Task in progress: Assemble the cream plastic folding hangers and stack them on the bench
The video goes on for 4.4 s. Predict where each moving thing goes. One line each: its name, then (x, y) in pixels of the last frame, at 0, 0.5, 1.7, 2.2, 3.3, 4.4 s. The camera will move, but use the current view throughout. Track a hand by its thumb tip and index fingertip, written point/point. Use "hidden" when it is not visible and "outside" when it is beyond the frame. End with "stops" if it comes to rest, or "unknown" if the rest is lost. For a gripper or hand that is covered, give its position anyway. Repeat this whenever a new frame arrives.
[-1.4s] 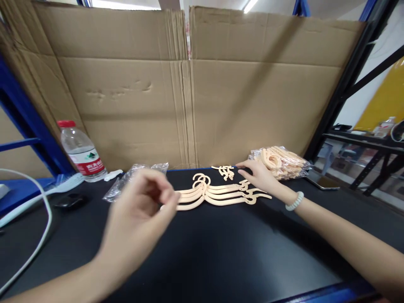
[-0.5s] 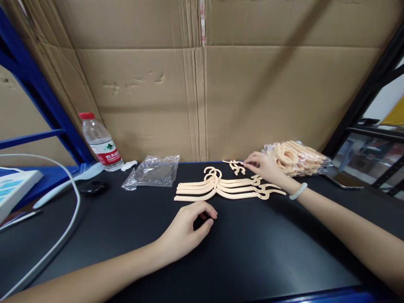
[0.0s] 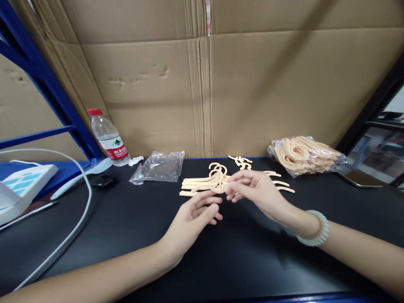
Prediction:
cream plastic folding hanger: (222, 189) (221, 187) (246, 178) (246, 180) (243, 200) (236, 192)
cream hanger end piece: (218, 191) (181, 186) (184, 185) (185, 186) (173, 190) (180, 208)
left hand: (221, 206)/(220, 196) (199, 187)/(197, 191) (195, 195)/(192, 197) (199, 199)/(193, 202) (194, 197)/(185, 201) (219, 255)/(225, 238)
right hand: (228, 183)/(229, 184) (226, 193)/(232, 193) (246, 182)/(245, 181) (245, 185)/(244, 186) (244, 206)/(239, 203) (238, 189)/(237, 167)

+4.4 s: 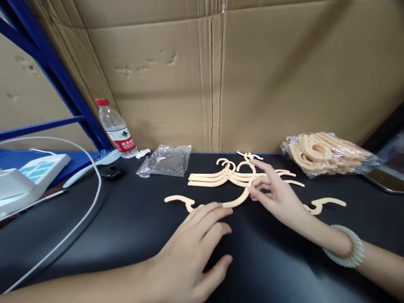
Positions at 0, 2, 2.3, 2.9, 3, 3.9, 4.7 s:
cream hanger end piece: (187, 204) (180, 210) stops
cream hanger end piece: hidden hidden (259, 157) (260, 159) (266, 160) (202, 184) (178, 169)
right hand: (250, 187)/(249, 163) (247, 188)/(244, 186) (260, 158)/(262, 159) (259, 163)/(265, 163) (262, 160)/(270, 158) (214, 190)/(217, 189) (255, 186)/(253, 187)

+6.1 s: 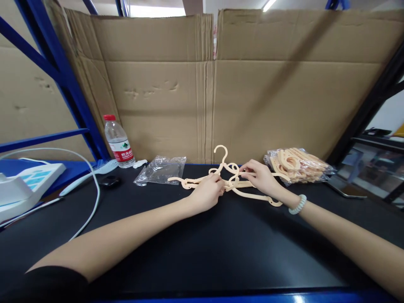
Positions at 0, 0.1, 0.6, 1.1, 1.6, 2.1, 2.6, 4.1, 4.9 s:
cream plastic folding hanger: (223, 164) (223, 164) (228, 154) (247, 155) (246, 174) (247, 191) (246, 196) (232, 195) (231, 195)
cream hanger end piece: (184, 183) (185, 182) (185, 179) (185, 176) (185, 181) (184, 190) (188, 195) (178, 208) (179, 198)
left hand: (222, 190)/(225, 193) (223, 192)/(226, 196) (226, 199)/(229, 203) (200, 187)/(193, 187) (199, 196)/(196, 195) (199, 198)/(196, 200) (201, 208)/(195, 208) (210, 249)/(218, 224) (206, 230)/(214, 203)
right hand: (242, 173)/(240, 173) (243, 174)/(241, 173) (247, 165)/(243, 164) (259, 171)/(255, 169) (250, 184)/(249, 187) (248, 192)/(247, 200) (249, 198)/(245, 203) (234, 193)/(239, 172) (260, 207)/(257, 199)

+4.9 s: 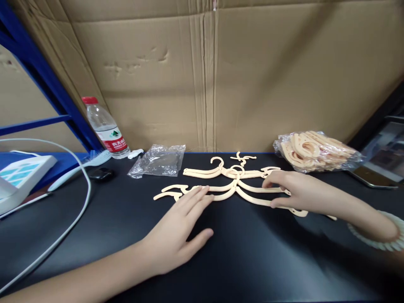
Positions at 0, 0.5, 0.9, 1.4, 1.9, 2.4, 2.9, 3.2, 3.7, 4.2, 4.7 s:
cream hanger end piece: (174, 195) (159, 195) (160, 193) (175, 195) stops
cream hanger end piece: (245, 158) (245, 158) (245, 158) (245, 158) (245, 158) (245, 158) (244, 158) (246, 159) (235, 150) (197, 182) (180, 182)
left hand: (207, 231)/(216, 199) (194, 198)/(202, 191) (194, 197)/(201, 190) (195, 203)/(204, 197) (202, 232)/(216, 235) (202, 231)/(217, 237) (202, 233)/(217, 238) (202, 233)/(218, 239) (207, 208)/(214, 195) (205, 190)/(202, 191) (192, 184)/(186, 189)
right hand: (270, 201)/(266, 192) (280, 196)/(278, 195) (282, 195)/(277, 194) (279, 171)/(274, 170) (293, 150)/(296, 163) (270, 162)/(262, 157) (250, 158)/(246, 158) (252, 157)/(249, 159) (240, 152)/(238, 155) (212, 187)/(216, 181) (245, 175)/(244, 176)

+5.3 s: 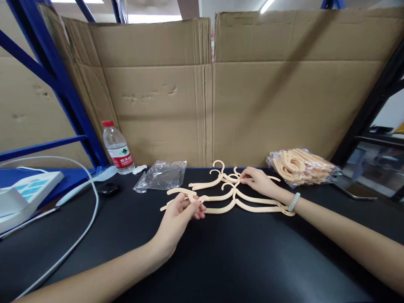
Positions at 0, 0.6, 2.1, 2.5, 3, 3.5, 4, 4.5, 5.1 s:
cream plastic folding hanger: (235, 190) (235, 196) (240, 206) (242, 209) (234, 206) stops
cream plastic folding hanger: (235, 200) (235, 204) (239, 208) stops
cream plastic folding hanger: (222, 176) (224, 176) (219, 185) (218, 162) (250, 168) (251, 179) (250, 185) (244, 193) (248, 168)
cream hanger end piece: (165, 208) (178, 213) (181, 207) (184, 209) (169, 207) stops
cream hanger end piece: (191, 195) (185, 193) (224, 203) (220, 200) (190, 192) (188, 188) (190, 193) (185, 198) (187, 187)
left hand: (203, 199)/(198, 201) (219, 208)/(222, 216) (223, 211)/(228, 220) (221, 206)/(227, 212) (205, 200)/(200, 202) (202, 201)/(199, 201) (205, 210)/(199, 210) (203, 216)/(192, 214) (208, 215)/(203, 214)
right hand: (242, 180)/(242, 181) (245, 180)/(241, 181) (228, 190)/(227, 188) (235, 171)/(230, 168) (264, 180)/(261, 179) (261, 188)/(260, 187) (262, 192)/(260, 187) (261, 196)/(258, 195) (266, 187)/(264, 183)

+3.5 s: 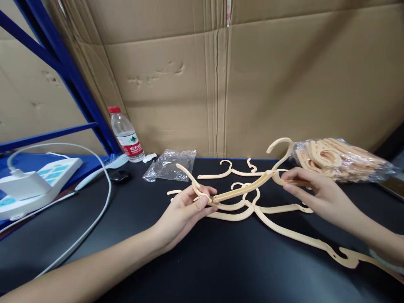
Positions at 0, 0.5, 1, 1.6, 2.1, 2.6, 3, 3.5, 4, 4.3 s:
cream plastic folding hanger: (247, 203) (247, 203) (247, 203) (247, 203) (247, 203) (247, 203) (247, 203) (247, 191) (244, 186) (247, 185)
cream plastic folding hanger: (254, 207) (254, 207) (254, 207) (254, 207) (254, 207) (254, 207) (252, 208) (249, 199) (248, 192) (250, 191)
cream plastic folding hanger: (271, 173) (271, 182) (262, 192) (268, 161) (258, 180) (252, 216) (253, 216) (252, 206) (249, 198) (250, 198)
cream hanger end piece: (175, 192) (175, 192) (175, 192) (175, 192) (175, 192) (175, 192) (175, 192) (187, 192) (190, 184) (190, 185)
cream hanger end piece: (174, 199) (174, 199) (174, 199) (174, 199) (174, 199) (174, 199) (187, 202) (185, 200) (188, 189) (189, 190)
cream hanger end piece: (194, 183) (197, 189) (192, 193) (194, 180) (170, 209) (179, 212) (174, 219) (179, 207) (182, 193) (185, 194)
left hand: (211, 198)/(207, 197) (214, 208)/(208, 207) (212, 214)/(199, 211) (218, 212)/(212, 211) (213, 223)/(231, 213) (215, 238)/(222, 238) (220, 228)/(228, 219) (214, 216)/(226, 215) (205, 201)/(218, 200) (212, 211)/(228, 210)
right hand: (283, 185)/(281, 183) (284, 190)/(281, 184) (284, 196)/(280, 194) (291, 186)/(287, 179) (284, 208)/(284, 209) (289, 244)/(282, 246) (323, 243)/(309, 228) (302, 205)/(291, 201) (298, 201)/(289, 196) (292, 180)/(286, 178)

